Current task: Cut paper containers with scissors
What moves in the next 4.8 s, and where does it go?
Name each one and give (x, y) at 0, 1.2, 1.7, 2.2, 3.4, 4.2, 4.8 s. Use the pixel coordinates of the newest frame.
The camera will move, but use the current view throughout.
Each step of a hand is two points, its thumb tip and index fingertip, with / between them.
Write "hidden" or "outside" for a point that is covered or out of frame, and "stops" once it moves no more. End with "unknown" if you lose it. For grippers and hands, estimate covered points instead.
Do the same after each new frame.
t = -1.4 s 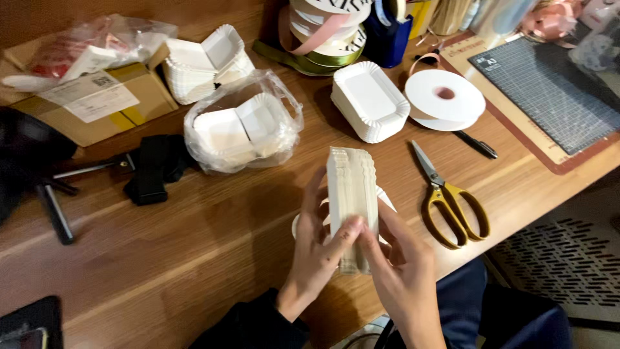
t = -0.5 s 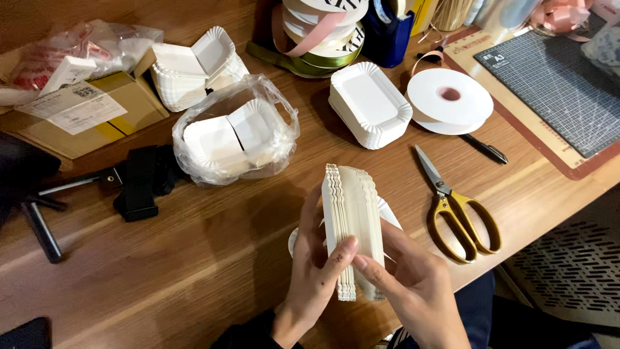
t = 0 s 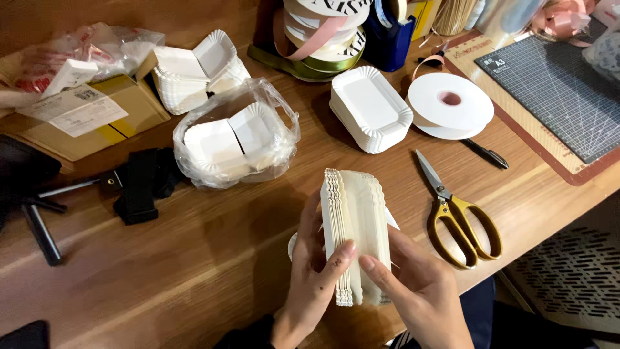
left hand: (352, 242)/(336, 185) (352, 246)/(328, 189) (353, 247)/(330, 189) (361, 251)/(334, 189) (355, 246)/(331, 189) (359, 253)/(330, 192) (359, 250)/(332, 191)
right hand: (366, 261)/(358, 219) (379, 263)/(382, 215) (373, 260)/(391, 201) (368, 261)/(385, 196) (363, 274)/(366, 208) (371, 273)/(375, 210) (369, 269)/(375, 207)

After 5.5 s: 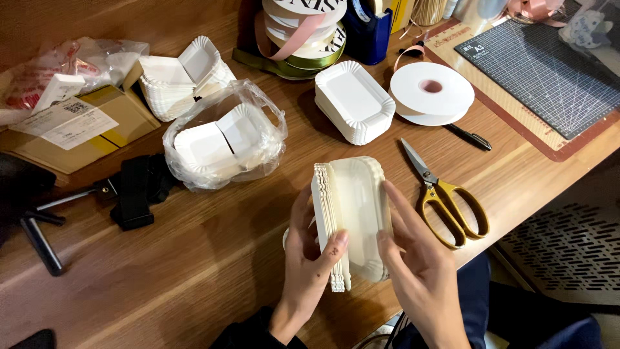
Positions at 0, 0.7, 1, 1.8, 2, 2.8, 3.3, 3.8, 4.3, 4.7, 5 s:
right hand: (382, 236)/(388, 185) (372, 236)/(382, 185) (366, 242)/(369, 196) (351, 288)/(346, 210) (350, 287)/(348, 209) (365, 259)/(355, 205) (364, 260)/(361, 191) (361, 264)/(348, 214) (348, 291)/(347, 208) (351, 286)/(347, 208) (349, 272)/(343, 213)

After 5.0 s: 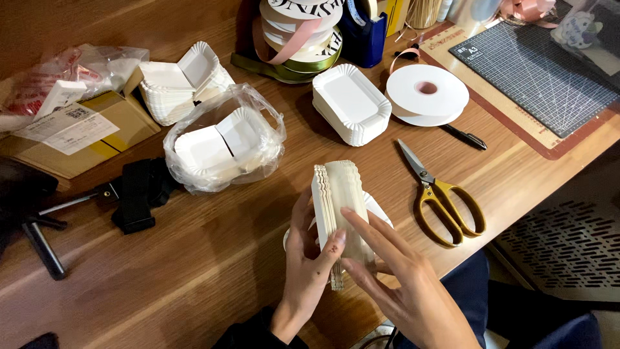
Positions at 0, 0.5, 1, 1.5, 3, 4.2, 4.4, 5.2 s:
right hand: (347, 270)/(341, 213) (349, 270)/(343, 212) (350, 270)/(344, 214) (352, 267)/(346, 213) (367, 257)/(353, 208) (351, 271)/(348, 207) (355, 267)/(349, 208) (346, 275)/(344, 214)

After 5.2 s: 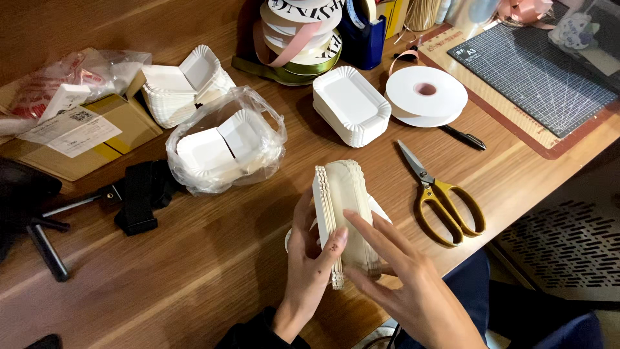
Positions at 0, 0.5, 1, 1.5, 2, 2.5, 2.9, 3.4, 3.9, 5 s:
stack of white paper trays: (345, 223) (346, 222) (345, 224) (345, 223) (345, 223) (344, 223) (343, 224) (344, 223) (346, 222) (329, 224)
left hand: (343, 231)/(317, 183) (343, 231)/(320, 183) (342, 233)/(317, 186) (341, 230)/(318, 183) (341, 229)/(318, 183) (340, 230)/(317, 185) (340, 231)/(318, 185) (338, 231)/(315, 187) (339, 228)/(318, 184) (325, 219)/(314, 183)
right hand: (347, 274)/(345, 213) (352, 278)/(346, 208) (351, 269)/(346, 208) (351, 271)/(347, 208) (357, 269)/(351, 208) (343, 292)/(346, 207) (349, 289)/(346, 209) (359, 283)/(346, 219) (355, 280)/(351, 211) (340, 265)/(332, 210)

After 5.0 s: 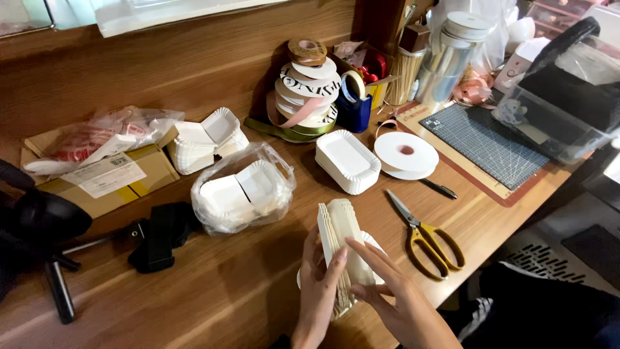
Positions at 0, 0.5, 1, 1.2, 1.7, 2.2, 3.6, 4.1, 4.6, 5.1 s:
stack of white paper trays: (344, 254) (345, 242) (365, 238) (360, 232) stops
left hand: (343, 249)/(328, 220) (343, 244)/(323, 216) (358, 243)/(335, 210) (353, 237)/(334, 207) stops
right hand: (355, 289)/(346, 242) (354, 277)/(347, 232) (387, 266)/(383, 221) (382, 262)/(375, 216) (375, 263)/(375, 219) (368, 287)/(368, 227) (379, 276)/(370, 227) (368, 284)/(367, 230) (373, 279)/(368, 230) (375, 269)/(365, 231)

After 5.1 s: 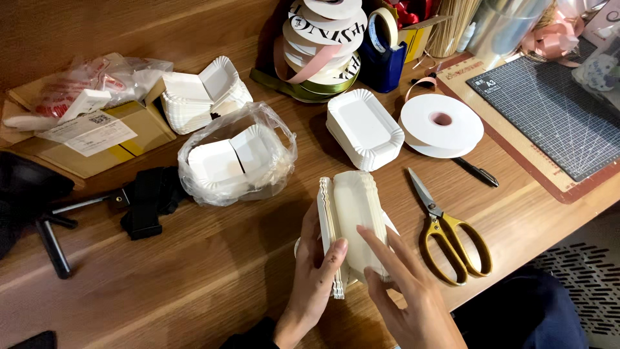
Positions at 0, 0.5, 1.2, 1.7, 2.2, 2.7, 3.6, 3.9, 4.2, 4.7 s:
right hand: (368, 275)/(362, 230) (351, 288)/(359, 228) (360, 277)/(369, 226) (363, 289)/(370, 226) (342, 293)/(360, 225) (345, 290)/(358, 228) (366, 281)/(360, 227) (373, 283)/(364, 233) (358, 294)/(363, 232) (369, 285)/(364, 230)

